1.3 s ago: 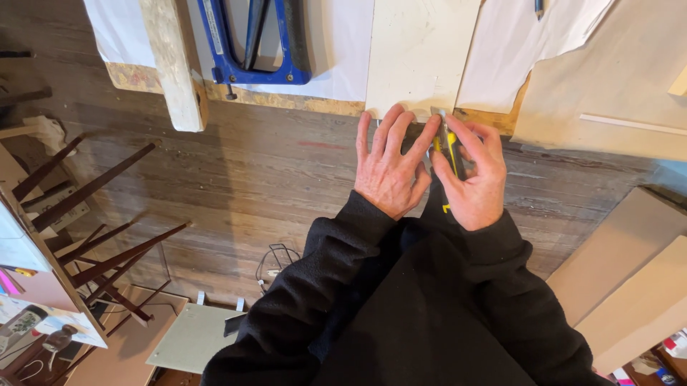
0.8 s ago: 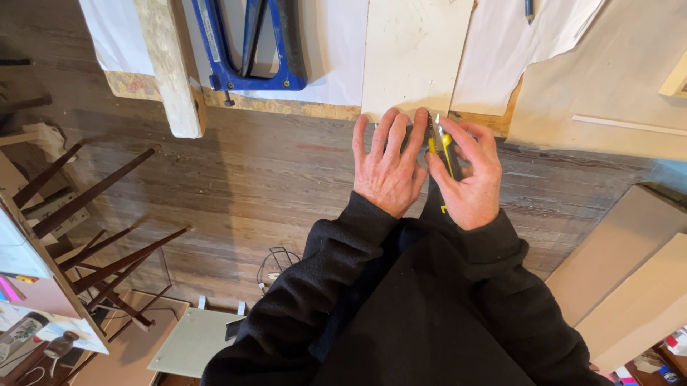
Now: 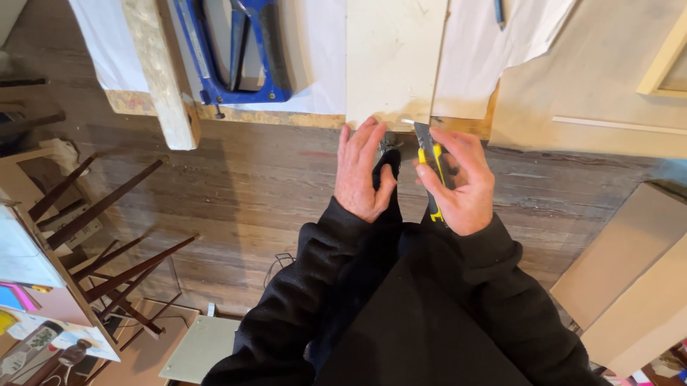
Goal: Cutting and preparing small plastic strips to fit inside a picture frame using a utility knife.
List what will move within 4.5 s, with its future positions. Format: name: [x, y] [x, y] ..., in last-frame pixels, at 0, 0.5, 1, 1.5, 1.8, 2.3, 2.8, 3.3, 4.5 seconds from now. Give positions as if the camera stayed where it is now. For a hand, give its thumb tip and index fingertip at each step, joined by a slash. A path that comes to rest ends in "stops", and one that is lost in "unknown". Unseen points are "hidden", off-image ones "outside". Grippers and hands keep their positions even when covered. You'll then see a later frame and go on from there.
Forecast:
yellow and black utility knife: [432, 169] [575, 189] [588, 169] [585, 168] [585, 166] [582, 167] [582, 167] [584, 167] [482, 179]
small white plastic strip piece: [408, 121] [574, 128] [576, 110] [569, 107] [569, 107] hidden hidden hidden hidden
left hand: [387, 165]/[384, 124] [518, 176]/[546, 141] [557, 160]/[580, 119] [550, 160]/[573, 112] [552, 158]/[575, 111] [549, 157]/[574, 109] [548, 155]/[571, 106] [546, 151]/[572, 105] [443, 179]/[460, 147]
right hand: [417, 167]/[432, 127] [563, 170]/[599, 140] [570, 155]/[603, 122] [566, 153]/[596, 120] [565, 153]/[595, 119] [563, 151]/[591, 121] [561, 150]/[592, 119] [560, 150]/[592, 119] [455, 172]/[484, 137]

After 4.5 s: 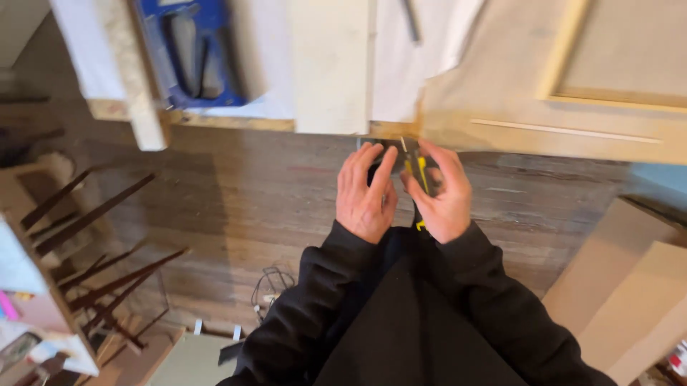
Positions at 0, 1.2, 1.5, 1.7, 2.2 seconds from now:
yellow and black utility knife: [420, 179] [361, 169] stops
left hand: [387, 179]/[396, 148] [343, 175]/[345, 137] [341, 170]/[337, 130] [340, 169]/[338, 129] [343, 178]/[337, 136]
right hand: [397, 172]/[419, 139] [344, 166]/[350, 137] [343, 164]/[348, 134] [345, 165]/[349, 135] [352, 172]/[353, 138]

